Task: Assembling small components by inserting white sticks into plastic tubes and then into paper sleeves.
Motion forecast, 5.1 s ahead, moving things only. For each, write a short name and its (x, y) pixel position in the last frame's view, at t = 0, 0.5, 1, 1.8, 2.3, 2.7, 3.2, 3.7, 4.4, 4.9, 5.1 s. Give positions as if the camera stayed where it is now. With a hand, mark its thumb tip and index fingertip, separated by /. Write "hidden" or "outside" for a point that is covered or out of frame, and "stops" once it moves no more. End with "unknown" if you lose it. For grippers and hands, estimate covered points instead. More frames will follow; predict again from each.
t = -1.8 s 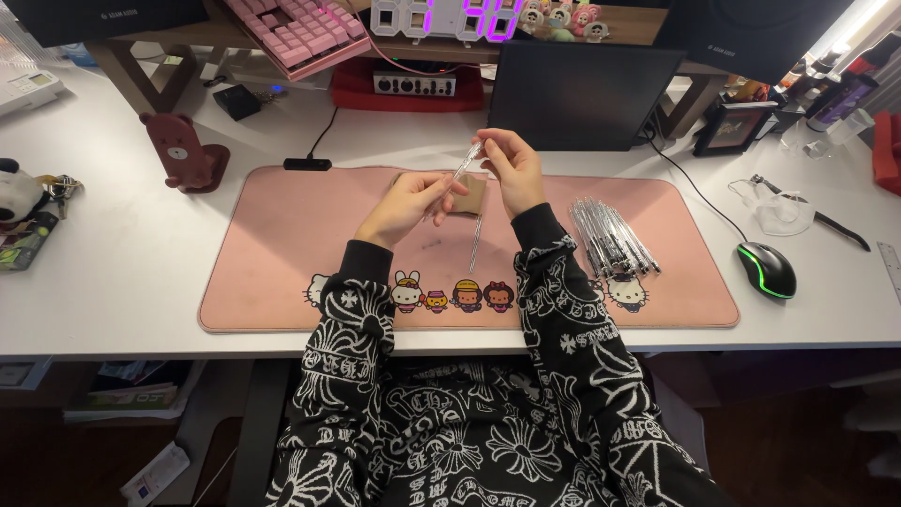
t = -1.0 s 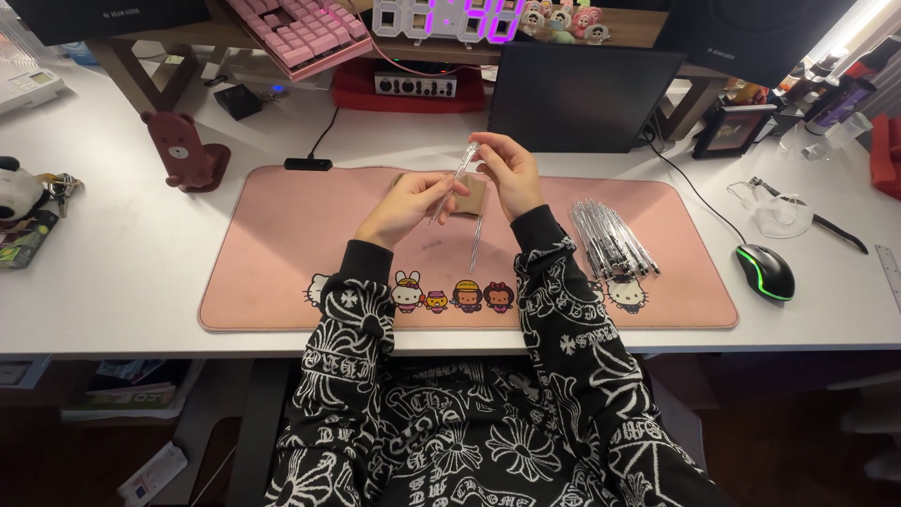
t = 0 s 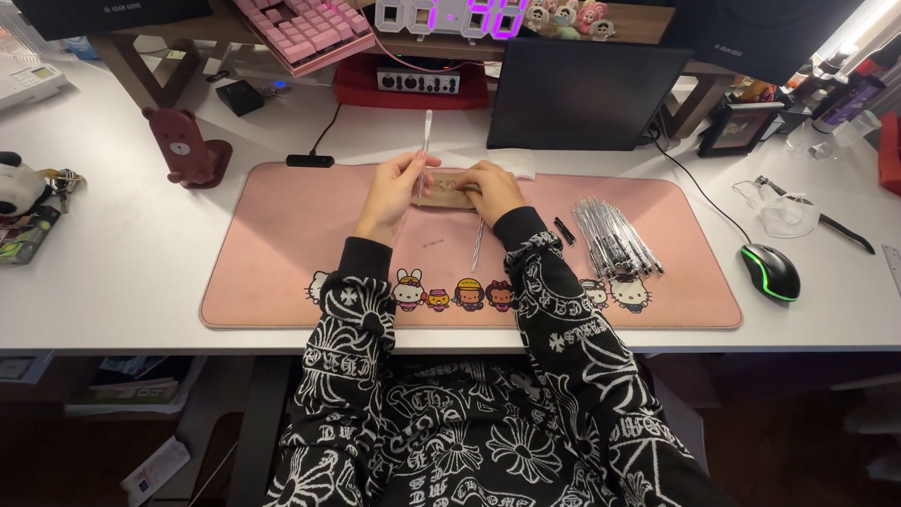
clear plastic pen tube: (424, 152) (420, 155) (448, 165) (419, 144) (421, 144) (423, 145) (423, 147) (434, 157) (463, 191) stops
brown paper sleeve: (445, 189) (435, 191) (464, 168) (449, 184) stops
thin white refill stick: (477, 245) (477, 245) (477, 245) (477, 245) (469, 249) (469, 256) (463, 247) (509, 126) (528, 138) (515, 143) (487, 162)
left hand: (425, 154)/(438, 160) (421, 153)/(436, 160) (444, 171)/(452, 181) (417, 153)/(432, 161) (420, 148)/(432, 159) (421, 149)/(434, 160) (422, 150)/(433, 161) (433, 157)/(447, 171) (462, 193)/(475, 207) stops
right hand: (466, 191)/(457, 186) (432, 199)/(432, 184) (469, 154)/(465, 150) (454, 188)/(452, 170) (485, 244)/(481, 235) (482, 241)/(477, 244) (469, 243)/(464, 237) (513, 129)/(536, 87) (531, 139)/(559, 107) (517, 144)/(544, 110) (500, 148)/(508, 128)

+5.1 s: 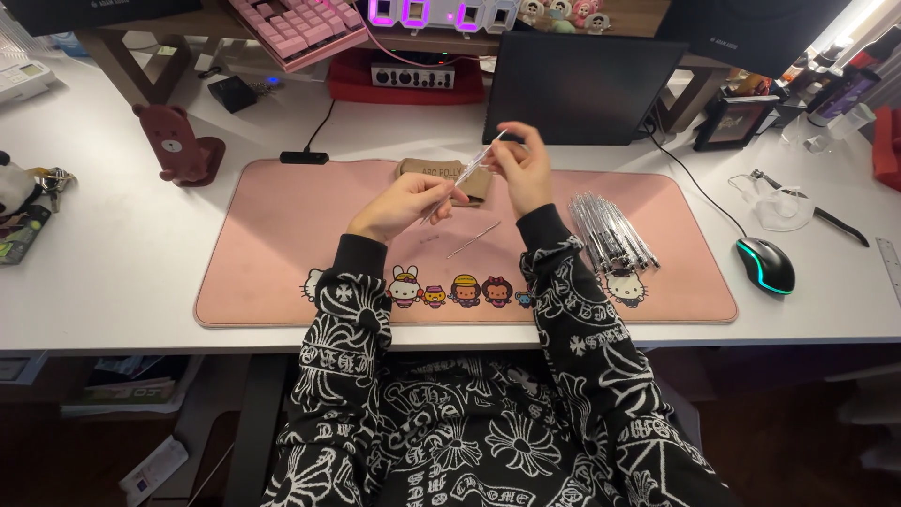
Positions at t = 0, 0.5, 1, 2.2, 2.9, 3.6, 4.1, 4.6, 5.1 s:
clear plastic pen tube: (455, 186) (450, 180) (448, 181) (431, 167) (434, 172) (459, 201) stops
thin white refill stick: (480, 158) (457, 172) hidden hidden hidden hidden hidden hidden hidden
small black pen plunger: (561, 224) (561, 224) (561, 224) (563, 223) (544, 168) (499, 161) (501, 166) stops
left hand: (454, 183)/(466, 199) (447, 176)/(460, 190) (456, 181)/(466, 180) (436, 165)/(436, 158) (439, 169)/(441, 163) (462, 204)/(471, 198) stops
right hand: (495, 143)/(502, 123) (480, 152)/(474, 138) (460, 172)/(457, 131) (562, 217)/(563, 216) (547, 175)/(551, 175) (515, 147)/(504, 155) stops

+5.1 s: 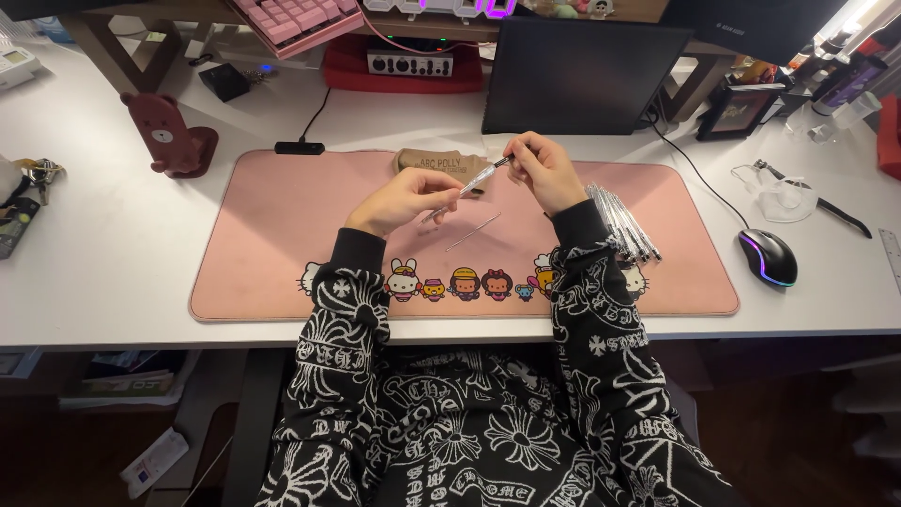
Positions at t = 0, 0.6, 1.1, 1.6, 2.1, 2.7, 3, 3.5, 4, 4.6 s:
clear plastic pen tube: (462, 192) (462, 193) (460, 193) (459, 195) (452, 201) (472, 178) (462, 149) (446, 137) (508, 118) (612, 220)
small black pen plunger: (498, 163) (498, 165) (488, 166) (486, 168) (478, 176) (502, 151) (500, 147) (459, 169) hidden hidden
left hand: (459, 200)/(471, 196) (459, 201)/(470, 197) (460, 196)/(470, 192) (465, 192)/(473, 189) (468, 187)/(473, 183) (469, 177)/(475, 175) (421, 135)/(444, 143) (434, 145)/(442, 134) (446, 170)/(448, 159) (390, 226)/(369, 229)
right hand: (516, 142)/(506, 154) (512, 146)/(502, 158) (502, 148)/(476, 150) (500, 149)/(473, 145) (489, 156)/(471, 139) (484, 154)/(490, 143) (511, 138)/(509, 140) (461, 179)/(461, 175) (528, 159)/(534, 157) (609, 222)/(624, 222)

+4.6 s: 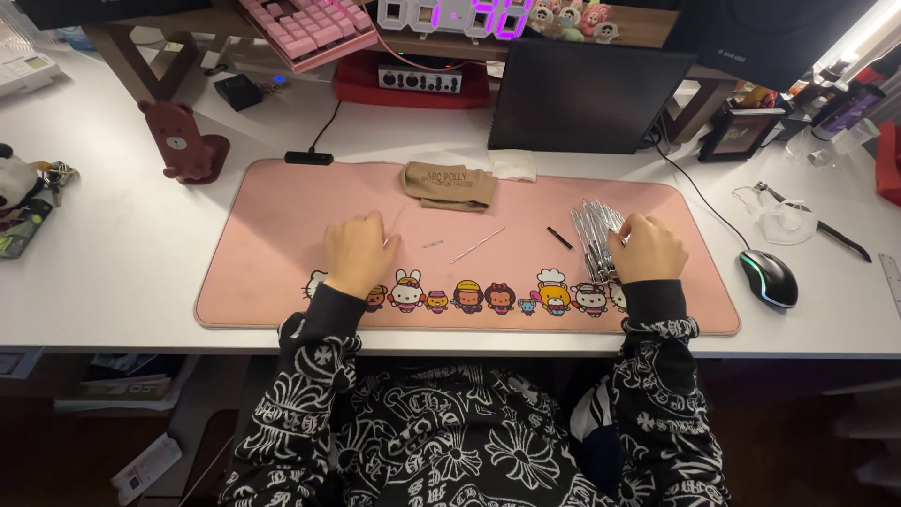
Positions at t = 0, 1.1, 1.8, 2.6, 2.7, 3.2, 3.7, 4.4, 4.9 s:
clear plastic pen tube: (393, 228) (421, 137) (440, 158) (449, 203) (451, 209) (458, 208) (458, 207) (448, 194) (433, 183)
small metal spring: (432, 244) (431, 239) (500, 175) (510, 161) (507, 163) (494, 169) (489, 172) hidden hidden
left hand: (397, 236)/(376, 239) (418, 146)/(409, 136) (433, 169)/(430, 152) (455, 184)/(465, 196) (459, 191)/(472, 192) (461, 199)/(477, 194) (462, 199)/(477, 194) (450, 184)/(464, 178) (433, 167)/(442, 159)
right hand: (612, 238)/(627, 239) (430, 245)/(431, 236) (507, 158)/(509, 156) (516, 150)/(518, 145) (514, 151)/(515, 145) (501, 154)/(502, 148) (492, 159)/(494, 153) (483, 169)/(473, 152) (474, 258)/(475, 247)

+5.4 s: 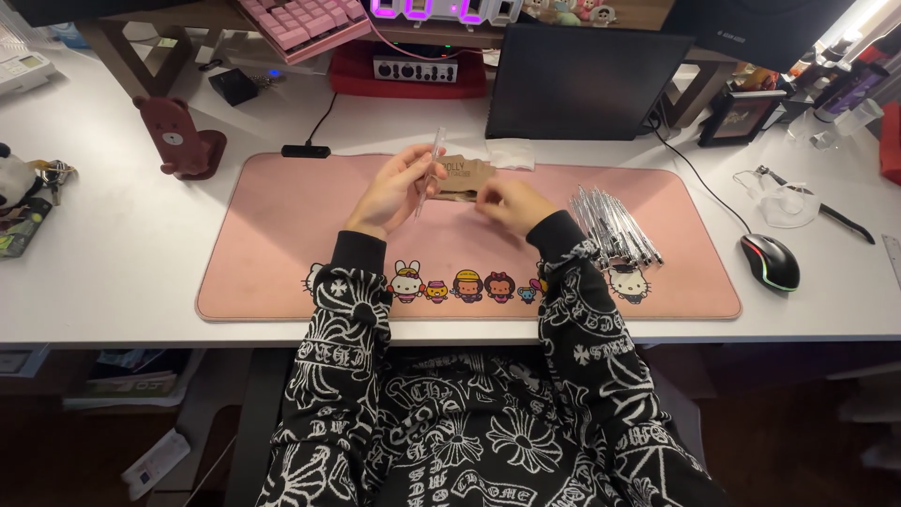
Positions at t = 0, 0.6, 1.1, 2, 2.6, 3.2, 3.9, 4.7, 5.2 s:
clear plastic pen tube: (429, 172) (447, 196) (451, 201) (452, 192) (440, 184) (434, 185) (436, 185) (441, 194) (451, 202)
thin white refill stick: (481, 206) (512, 147) (516, 145) (464, 176) hidden hidden hidden hidden hidden
small black pen plunger: (565, 231) (565, 231) (565, 231) (565, 231) (565, 231) (551, 221) (511, 193) (494, 155) (493, 162)
left hand: (429, 156)/(441, 147) (452, 182)/(468, 182) (456, 190)/(471, 188) (453, 182)/(469, 181) (440, 169)/(455, 165) (437, 168)/(451, 162) (439, 170)/(451, 164) (451, 179)/(461, 178) (460, 192)/(473, 191)
right hand: (479, 209)/(479, 205) (526, 137)/(540, 111) (534, 133)/(550, 110) (480, 155)/(483, 145) (471, 185)/(471, 141) (560, 226)/(557, 225) (521, 194)/(516, 187) (507, 138)/(510, 134) (504, 138)/(503, 138)

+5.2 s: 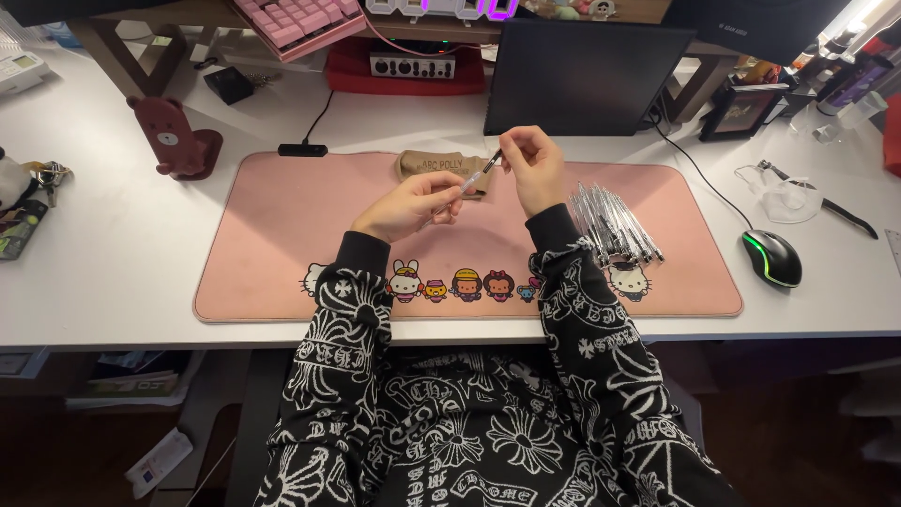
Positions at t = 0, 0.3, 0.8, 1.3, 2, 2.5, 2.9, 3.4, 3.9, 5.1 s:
clear plastic pen tube: (450, 201) (452, 202) (451, 196) (448, 194) (449, 190) (446, 190) (456, 172) (425, 156) (437, 165) (441, 166)
small black pen plunger: (493, 161) (490, 162) (475, 169) (470, 166) (468, 156) (464, 157) (486, 152) (452, 176) (461, 188) (468, 190)
left hand: (459, 191)/(472, 189) (459, 192)/(473, 192) (456, 187)/(471, 185) (454, 182)/(467, 179) (456, 174)/(469, 173) (455, 174)/(464, 176) (448, 166)/(468, 173) (399, 136)/(414, 136) (412, 141)/(429, 144) (416, 143)/(432, 147)
right hand: (503, 136)/(503, 135) (501, 138)/(500, 138) (484, 149)/(480, 149) (479, 153)/(472, 149) (465, 164)/(465, 140) (465, 165)/(462, 138) (494, 144)/(497, 134) (450, 192)/(455, 169) (455, 206)/(437, 164) (483, 175)/(453, 179)

